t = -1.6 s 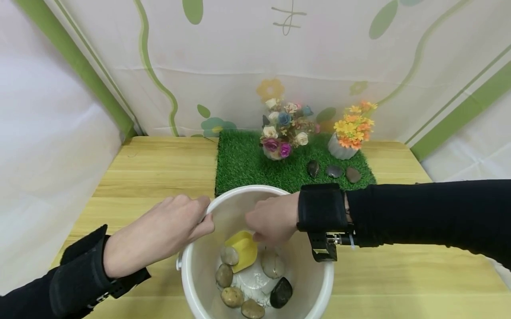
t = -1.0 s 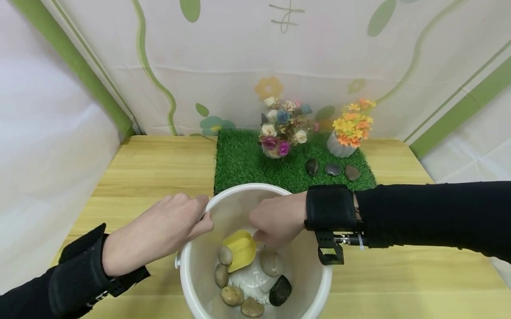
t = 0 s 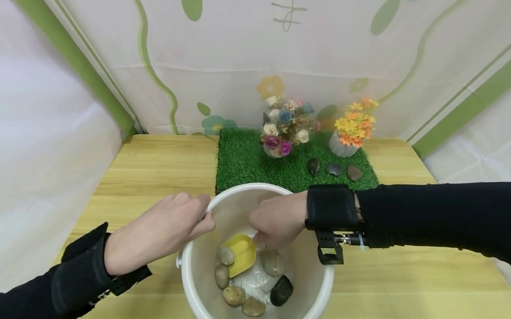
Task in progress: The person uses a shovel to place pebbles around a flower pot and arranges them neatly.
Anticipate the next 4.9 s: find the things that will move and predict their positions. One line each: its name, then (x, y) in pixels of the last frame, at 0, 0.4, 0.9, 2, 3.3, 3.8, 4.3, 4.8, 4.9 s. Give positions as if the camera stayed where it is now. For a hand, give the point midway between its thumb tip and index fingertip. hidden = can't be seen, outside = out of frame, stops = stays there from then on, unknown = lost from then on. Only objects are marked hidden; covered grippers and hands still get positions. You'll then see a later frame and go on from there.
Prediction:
yellow plastic shovel: (243, 251) (244, 249) (244, 251) (240, 258) (244, 260) (253, 252) (254, 248) (276, 215) (283, 208)
pale grey oval pebble: (226, 255) (224, 256) (225, 257) (220, 267) (212, 266) (222, 254) (220, 251) (243, 212) (250, 204)
right hand: (264, 244) (264, 240) (266, 240) (269, 250) (282, 254) (294, 246) (295, 243) (324, 216) (332, 211)

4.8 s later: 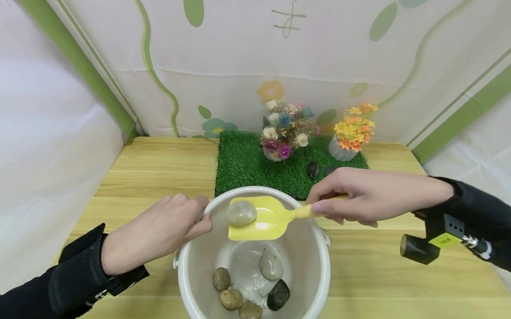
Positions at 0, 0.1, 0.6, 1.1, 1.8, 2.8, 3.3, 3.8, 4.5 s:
yellow plastic shovel: (274, 217) (280, 210) (314, 169) (330, 163) (330, 167) (320, 178) (320, 176) (329, 170) (318, 141)
pale grey oval pebble: (241, 214) (248, 206) (285, 160) (305, 154) (310, 159) (301, 172) (292, 173) stops
right hand: (321, 219) (329, 214) (362, 177) (372, 172) (358, 175) (343, 185) (344, 180) (358, 176) (361, 147)

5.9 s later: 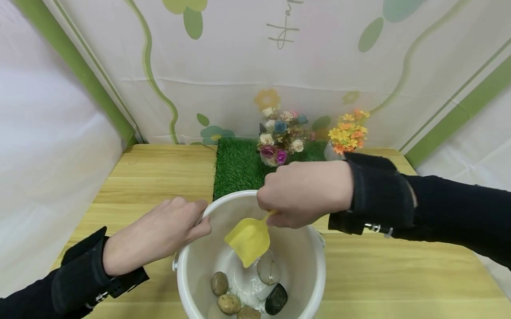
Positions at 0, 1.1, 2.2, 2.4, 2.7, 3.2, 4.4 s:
yellow plastic shovel: (252, 237) (245, 263) (242, 265) (241, 265) (241, 264) (240, 265) (234, 274)
right hand: (278, 219) (260, 251) (257, 248) (256, 247) (256, 247) (255, 248) (258, 260)

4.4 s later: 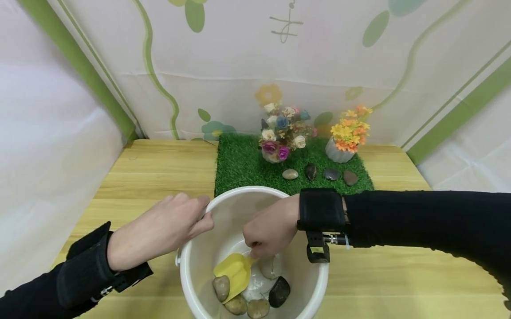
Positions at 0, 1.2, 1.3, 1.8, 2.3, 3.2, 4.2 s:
yellow plastic shovel: (237, 270) (241, 271) (241, 271) (244, 267) (246, 264) (257, 247) (297, 192)
grey-brown round pebble: (221, 288) (220, 291) (220, 291) (219, 288) (217, 285) (227, 265) (263, 200)
right hand: (261, 257) (269, 252) (272, 251) (276, 249) (276, 245) (293, 230) (338, 187)

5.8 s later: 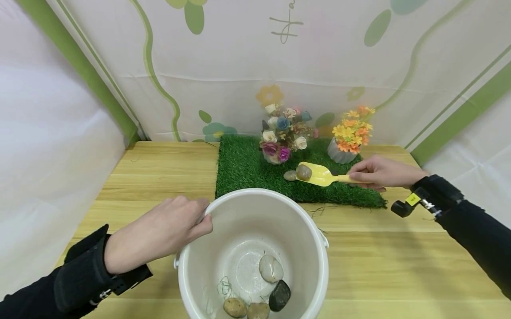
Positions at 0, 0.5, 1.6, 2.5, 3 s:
yellow plastic shovel: (325, 176) (327, 185) (329, 185) (342, 155) (322, 145)
grey-brown round pebble: (303, 173) (307, 181) (305, 186) stops
right hand: (354, 182) (354, 190) (350, 185) (378, 161) (371, 147)

